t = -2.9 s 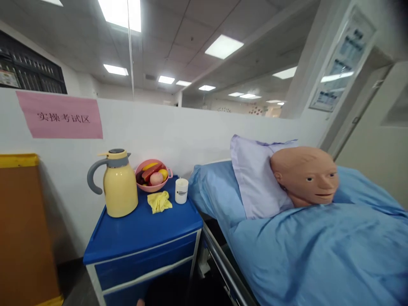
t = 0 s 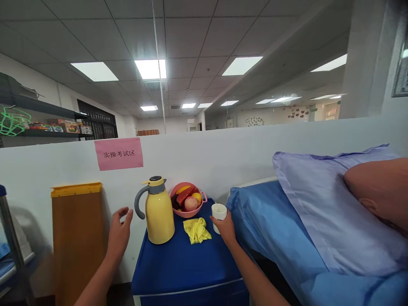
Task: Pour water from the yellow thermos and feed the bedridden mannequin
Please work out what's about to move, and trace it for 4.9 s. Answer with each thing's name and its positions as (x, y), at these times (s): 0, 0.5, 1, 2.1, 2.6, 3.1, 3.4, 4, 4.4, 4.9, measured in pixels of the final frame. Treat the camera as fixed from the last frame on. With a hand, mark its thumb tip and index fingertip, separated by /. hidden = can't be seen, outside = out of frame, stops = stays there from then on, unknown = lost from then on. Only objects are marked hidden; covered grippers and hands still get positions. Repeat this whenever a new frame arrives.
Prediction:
yellow thermos: (159, 214) (160, 214) hidden hidden outside outside outside outside hidden outside
white cup with straw: (219, 218) (226, 251) outside outside hidden hidden hidden hidden hidden hidden
left hand: (132, 209)/(129, 209) (147, 183)/(144, 199) unknown
right hand: (211, 215)/(221, 208) (216, 246)/(224, 236) outside/(250, 286) unknown

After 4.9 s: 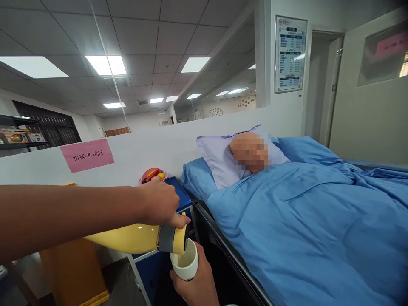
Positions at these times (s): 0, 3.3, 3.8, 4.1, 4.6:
yellow thermos: (137, 237) (149, 183) hidden hidden hidden
white cup with straw: (185, 264) (280, 192) (273, 171) (272, 176) (277, 176)
yellow cloth: hidden hidden (193, 184) (223, 169) (249, 162)
right hand: (178, 273)/(182, 244) (268, 185)/(278, 181) (267, 164)/(273, 164) (265, 171)/(271, 169) (270, 173)/(272, 170)

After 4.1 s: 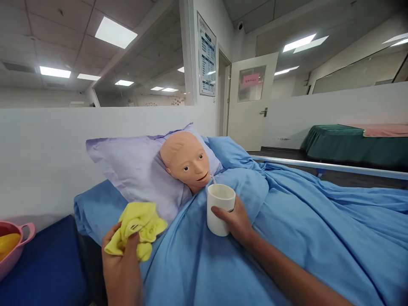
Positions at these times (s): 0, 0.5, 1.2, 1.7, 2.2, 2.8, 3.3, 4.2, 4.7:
white cup with straw: (220, 209) (226, 209) (225, 213) (224, 213) (229, 209) (228, 214) (228, 214) (233, 214) (243, 203)
yellow cloth: (137, 229) (182, 195) (186, 205) (187, 206) (188, 207) (187, 208) (187, 207) (183, 204) (219, 175)
left hand: (132, 228)/(120, 223) (181, 194)/(169, 195) (182, 202)/(175, 200) (184, 203)/(177, 200) (184, 204)/(177, 201) (183, 206)/(176, 201) (183, 205)/(176, 201) (186, 202)/(168, 198) (219, 185)/(228, 176)
right hand: (211, 205)/(215, 193) (219, 209)/(216, 194) (218, 210)/(214, 199) (218, 208)/(212, 199) (224, 197)/(216, 195) (222, 210)/(214, 199) (221, 211)/(214, 201) (230, 214)/(220, 196) (241, 191)/(233, 182)

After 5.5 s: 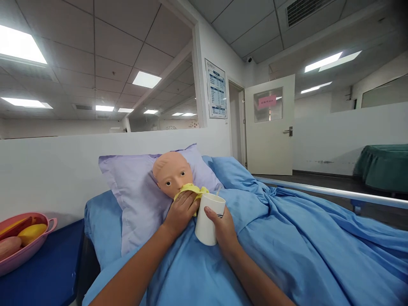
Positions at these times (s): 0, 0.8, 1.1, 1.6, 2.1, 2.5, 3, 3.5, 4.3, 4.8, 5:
white cup with straw: (210, 218) (208, 220) (208, 221) (208, 221) (203, 226) (199, 228) (198, 229) stops
yellow cloth: (193, 191) (190, 197) (189, 196) (191, 198) (166, 214) (165, 217) stops
left hand: (198, 205)/(204, 198) (197, 210)/(200, 201) (193, 209)/(200, 201) (194, 210)/(198, 201) (163, 220)/(154, 210) (155, 215)/(157, 212) (157, 214)/(160, 213) stops
right hand: (205, 205)/(208, 199) (201, 208)/(205, 201) (202, 209)/(205, 201) (201, 209)/(205, 201) (194, 220)/(199, 209) (189, 222)/(194, 211) (189, 216)/(193, 213) (189, 219)/(192, 215) (185, 224)/(190, 215) stops

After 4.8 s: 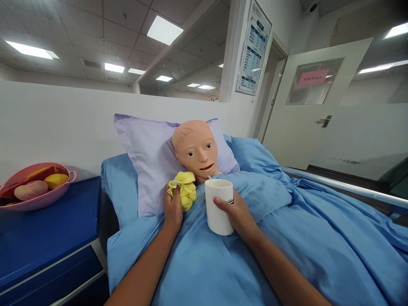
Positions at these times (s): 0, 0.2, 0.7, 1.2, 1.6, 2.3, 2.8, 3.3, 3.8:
white cup with straw: (219, 207) (219, 206) (219, 207) (219, 207) (219, 207) (228, 203) (232, 199) stops
yellow cloth: (184, 190) (184, 189) (183, 190) (184, 190) (184, 189) (181, 177) (211, 166) (213, 169) (209, 171)
left hand: (177, 184)/(178, 184) (177, 184)/(178, 184) (177, 184)/(178, 184) (178, 184)/(179, 183) (178, 184)/(179, 183) (182, 175)/(172, 170) (220, 179)/(225, 171) (209, 178)/(222, 168) (218, 184)/(220, 176)
right hand: (211, 196)/(211, 191) (211, 196)/(211, 190) (210, 197)/(211, 190) (211, 196)/(210, 189) (210, 197)/(210, 189) (223, 194)/(221, 184) (231, 185)/(229, 179) stops

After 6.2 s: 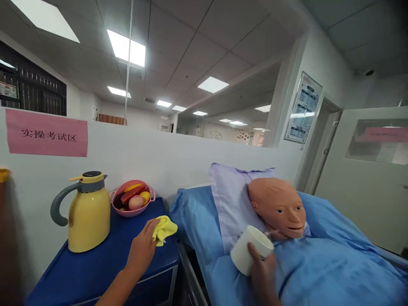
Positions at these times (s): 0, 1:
yellow cloth: (164, 229) (138, 225)
left hand: (151, 237)/(160, 220) (136, 231)/(139, 222)

